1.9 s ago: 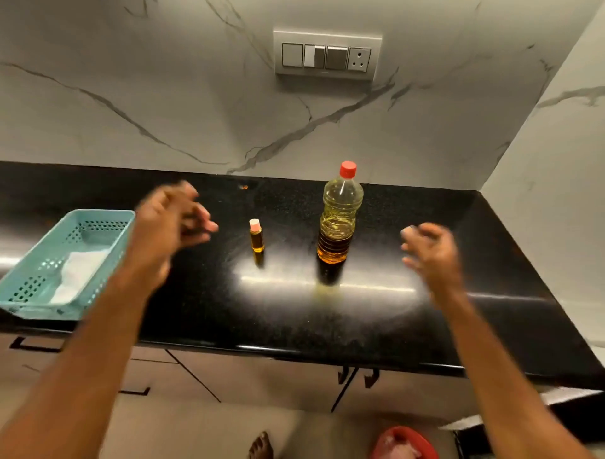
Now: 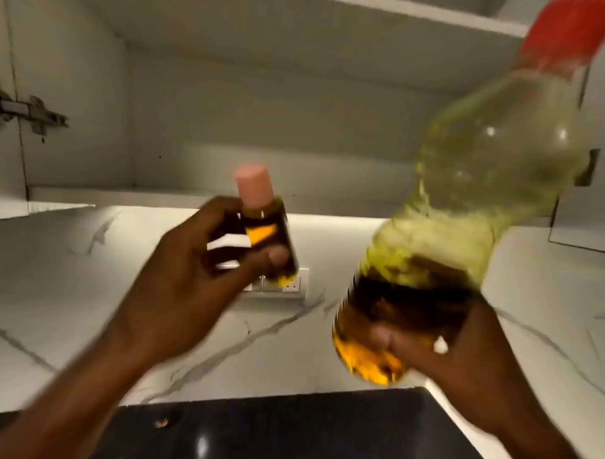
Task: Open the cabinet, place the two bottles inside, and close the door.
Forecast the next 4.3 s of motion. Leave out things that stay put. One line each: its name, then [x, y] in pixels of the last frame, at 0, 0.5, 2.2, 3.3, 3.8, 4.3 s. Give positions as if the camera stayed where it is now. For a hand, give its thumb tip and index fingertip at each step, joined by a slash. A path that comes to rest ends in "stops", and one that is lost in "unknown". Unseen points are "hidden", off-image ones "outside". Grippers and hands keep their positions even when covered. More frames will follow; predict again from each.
small amber bottle with pink cap: [268, 230] [285, 136] [281, 177] [281, 177] [281, 177] hidden
large oil bottle with red cap: [458, 208] [378, 78] [337, 138] stops
brown cabinet door: [9, 142] [9, 142] [9, 142] [9, 142] [135, 109] [204, 92]
brown cabinet door: [584, 194] [584, 194] [584, 194] [584, 194] [543, 145] [520, 116]
left hand: [290, 258]/[286, 209] [295, 145]/[283, 139] unknown
right hand: [376, 344]/[387, 261] [351, 132]/[359, 119] unknown

